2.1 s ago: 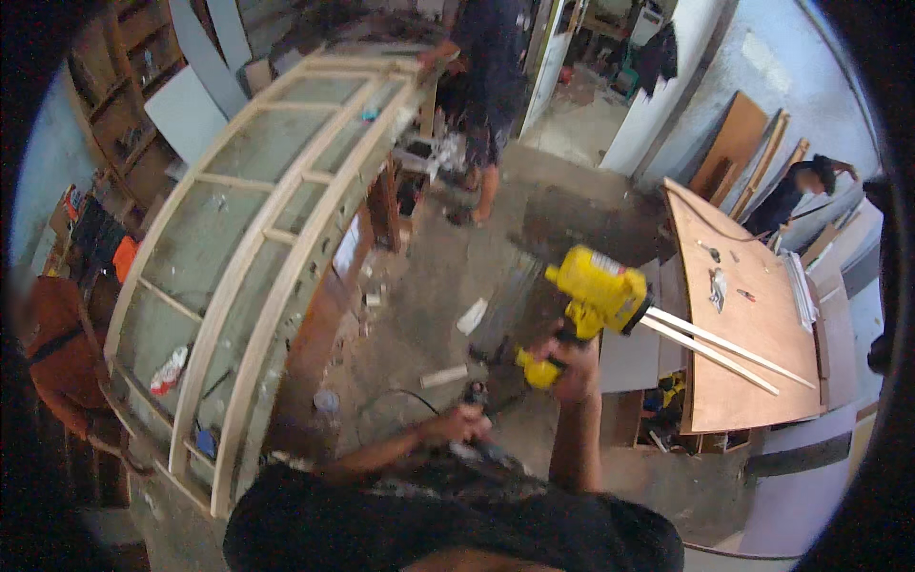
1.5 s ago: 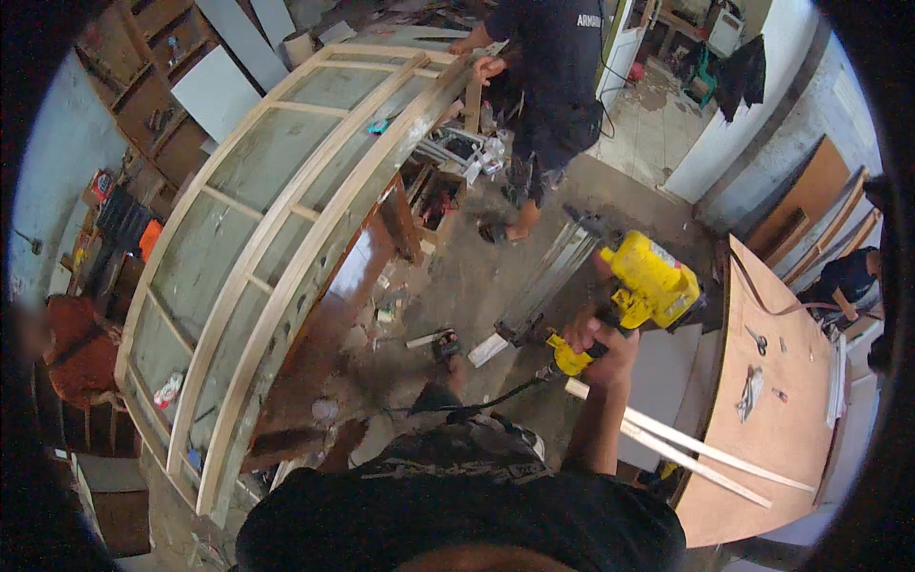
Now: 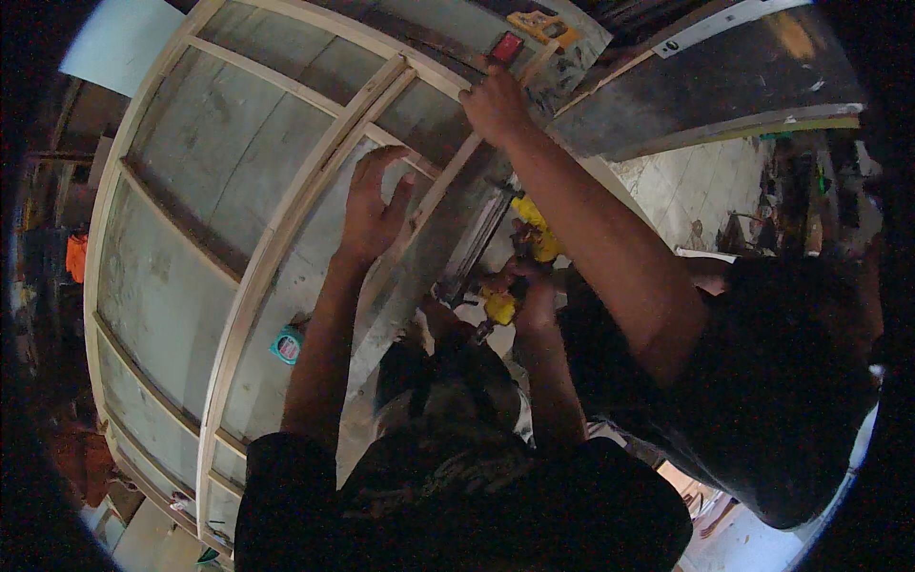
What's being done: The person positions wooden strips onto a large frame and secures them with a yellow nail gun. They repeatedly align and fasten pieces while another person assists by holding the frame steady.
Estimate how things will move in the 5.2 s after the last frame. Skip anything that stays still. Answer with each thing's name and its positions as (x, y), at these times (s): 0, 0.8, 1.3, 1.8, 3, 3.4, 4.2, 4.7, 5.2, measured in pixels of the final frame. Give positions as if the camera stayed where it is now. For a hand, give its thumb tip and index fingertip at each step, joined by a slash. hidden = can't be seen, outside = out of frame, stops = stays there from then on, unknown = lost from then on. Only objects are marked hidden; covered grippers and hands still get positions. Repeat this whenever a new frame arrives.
yellow nail gun: (523, 240) (536, 305) (548, 317) (551, 278) (535, 216) (535, 204) (540, 192) (537, 199) (518, 208)
left hand: (406, 178)/(403, 150) (435, 133)/(435, 97) (444, 128)/(437, 97) (448, 120)/(446, 89) (316, 106)/(331, 93) (357, 120)/(361, 87) (479, 163)/(451, 81) (470, 162)/(456, 81) (461, 166)/(450, 79)
right hand: (507, 281)/(507, 267) (610, 245)/(607, 241) (633, 263)/(632, 258) (608, 263)/(604, 253) (551, 240)/(543, 219) (522, 230)/(512, 207) (528, 223)/(513, 198) (523, 230)/(508, 204) (505, 237)/(491, 207)

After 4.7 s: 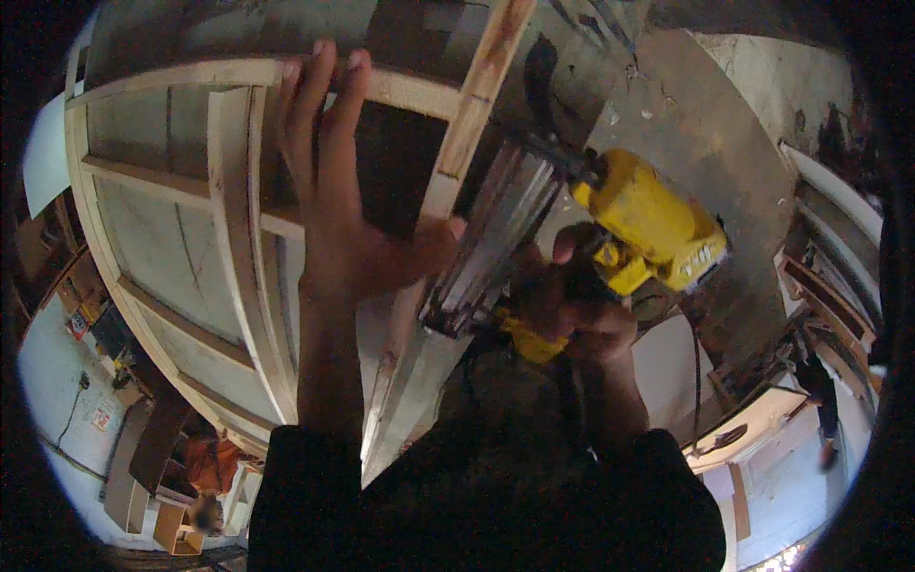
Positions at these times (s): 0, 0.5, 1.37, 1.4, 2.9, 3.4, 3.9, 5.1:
yellow nail gun: (608, 240) (578, 236) (568, 230) (566, 229) (539, 548) (380, 514) (362, 526) (330, 505)
black air hose: hidden hidden hidden hidden (613, 496) (514, 498) (445, 524) (364, 517)
left hand: (466, 206)/(361, 58) (454, 212)/(345, 65) (457, 232)/(330, 74) (457, 233)/(329, 76) (537, 492)/(531, 486) (499, 503)/(495, 497) (462, 511)/(460, 504) (386, 499)/(385, 498)
right hand: (575, 321)/(555, 249) (551, 311)/(531, 236) (546, 313)/(523, 250) (546, 314)/(524, 257) (570, 538)/(556, 533) (416, 518)/(382, 495) (381, 526)/(381, 523) (337, 507)/(337, 505)

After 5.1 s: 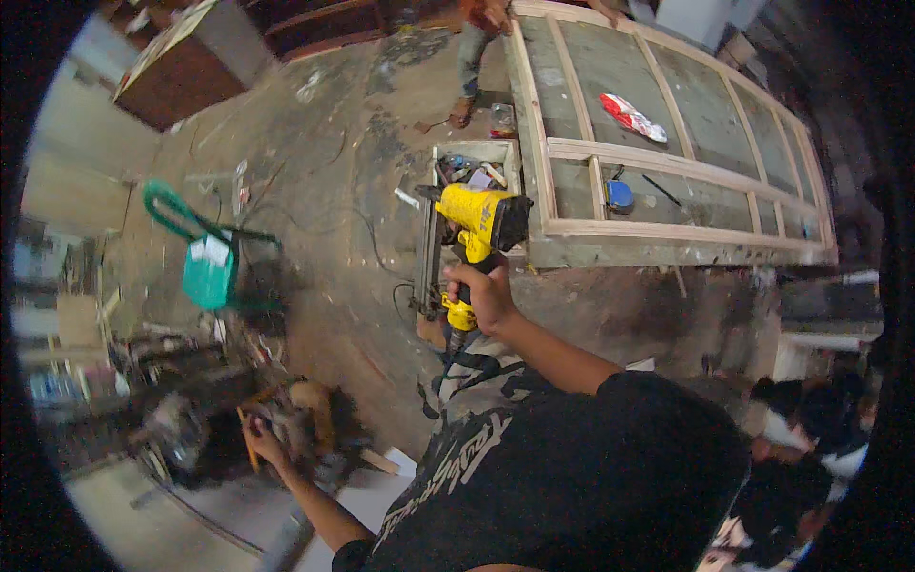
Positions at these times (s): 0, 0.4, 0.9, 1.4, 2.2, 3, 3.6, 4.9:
yellow nail gun: (466, 236) (459, 176) (472, 254) (439, 230) (443, 167) (449, 159) (457, 138) (468, 131)
long wooden strip: (693, 167) (693, 167) (693, 167) (693, 167) (693, 167) (565, 179) (564, 175) (548, 175)
black air hose: (442, 379) (411, 289) (383, 196) (379, 171) hidden hidden hidden hidden
left hand: (262, 420)/(255, 415) (288, 182)/(288, 174) (373, 69)/(381, 65) (454, 95)/(465, 95) (471, 61)/(480, 66) (574, 140)/(574, 157) (569, 147)/(569, 149) (562, 142)/(566, 147)
right hand: (449, 267)/(456, 264) (431, 186)/(437, 191) (442, 233)/(443, 239) (418, 202)/(418, 209) (429, 152)/(458, 177) (444, 152)/(451, 158) (452, 119)/(470, 135) (459, 107)/(474, 122)

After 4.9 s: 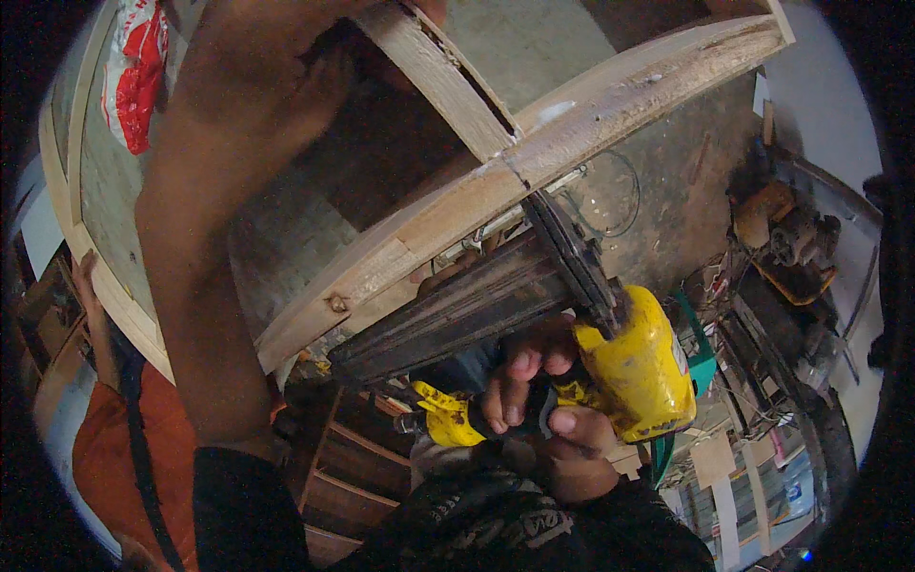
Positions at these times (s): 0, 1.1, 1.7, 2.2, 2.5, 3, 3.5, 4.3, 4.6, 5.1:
yellow nail gun: (593, 357) (601, 361) (596, 368) (598, 365) (601, 364) (591, 358) (585, 355) (559, 340) (559, 341) (557, 332)
long wooden strip: (422, 60) (437, 70) (426, 79) (434, 79) (446, 80) (440, 82) (431, 67) outside hidden hidden
left hand: (401, 50)/(423, 19) (433, 83)/(441, 53) (420, 83)/(428, 43) (407, 97)/(420, 43) (444, 73)/(451, 34) (455, 92)/(438, 32) (438, 71)/(440, 24) (325, 47)/(400, 9) (331, 50)/(409, 7) (345, 40)/(403, 13)
right hand: (559, 430)/(549, 353) (583, 435)/(564, 372) (556, 444)/(557, 372) (555, 439)/(558, 366) (560, 448)/(566, 373) (551, 446)/(557, 372) (552, 427)/(549, 363) (538, 413)/(509, 331) (537, 408)/(508, 326) (535, 402)/(510, 326)

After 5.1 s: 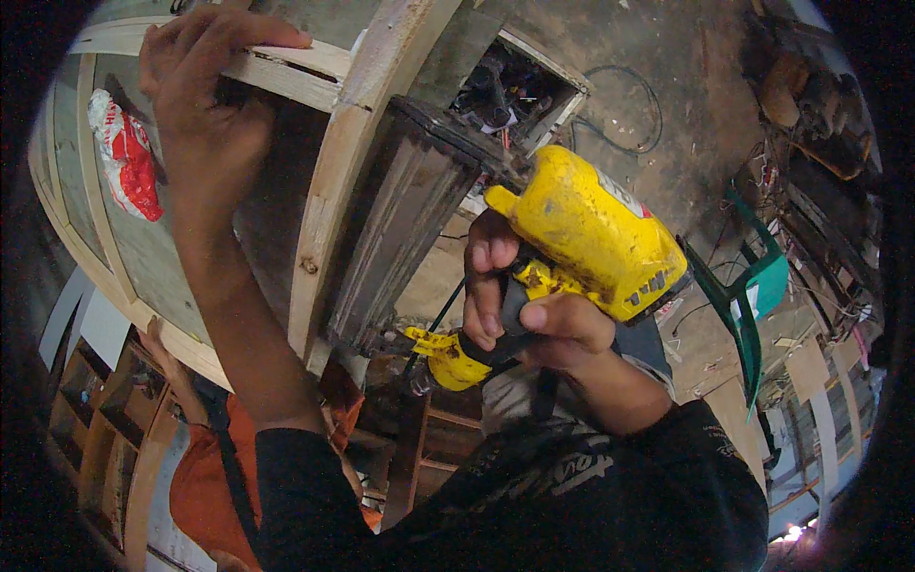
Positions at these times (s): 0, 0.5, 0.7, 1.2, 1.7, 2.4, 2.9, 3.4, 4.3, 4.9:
yellow nail gun: (540, 243) (539, 243) (542, 245) (703, 337) (793, 369) (848, 296) (837, 350) hidden hidden hidden
black air hose: hidden hidden hidden hidden hidden hidden hidden (699, 163) outside hidden
left hand: (262, 75)/(286, 37) (258, 80)/(285, 34) (254, 78)/(284, 30) (324, 45)/(327, 16) (358, 21)/outside (439, 268)/(408, 266) (543, 275)/(535, 263) (674, 208)/(665, 185) outside unknown
right hand: (535, 321)/(492, 250) (537, 317)/(496, 248) (541, 320)/(497, 247) (704, 363)/(700, 297) (784, 387)/(802, 341) (846, 305)/(842, 288) (827, 356)/(824, 343) unknown

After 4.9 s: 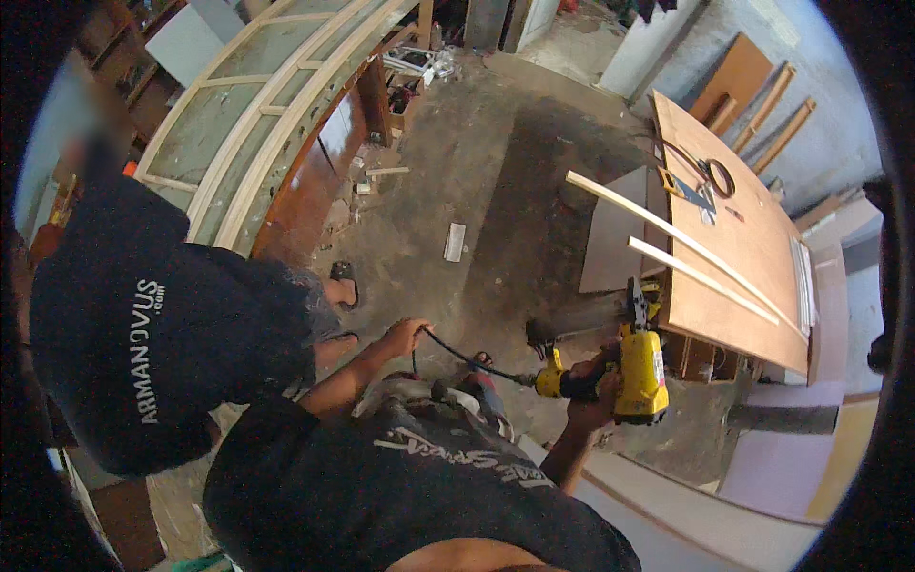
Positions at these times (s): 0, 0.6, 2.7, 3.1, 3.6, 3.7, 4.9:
yellow nail gun: (618, 365) (597, 134) outside outside stops
long wooden strip: (250, 114) (250, 114) outside (351, 9) (346, 21) (345, 22) outside
black air hose: (465, 357) (473, 262) hidden hidden hidden hidden hidden
left hand: (418, 338)/(426, 334) (404, 268)/(401, 260) outside outside stops
right hand: (607, 380)/(608, 347) (591, 135)/(583, 127) outside outside stops

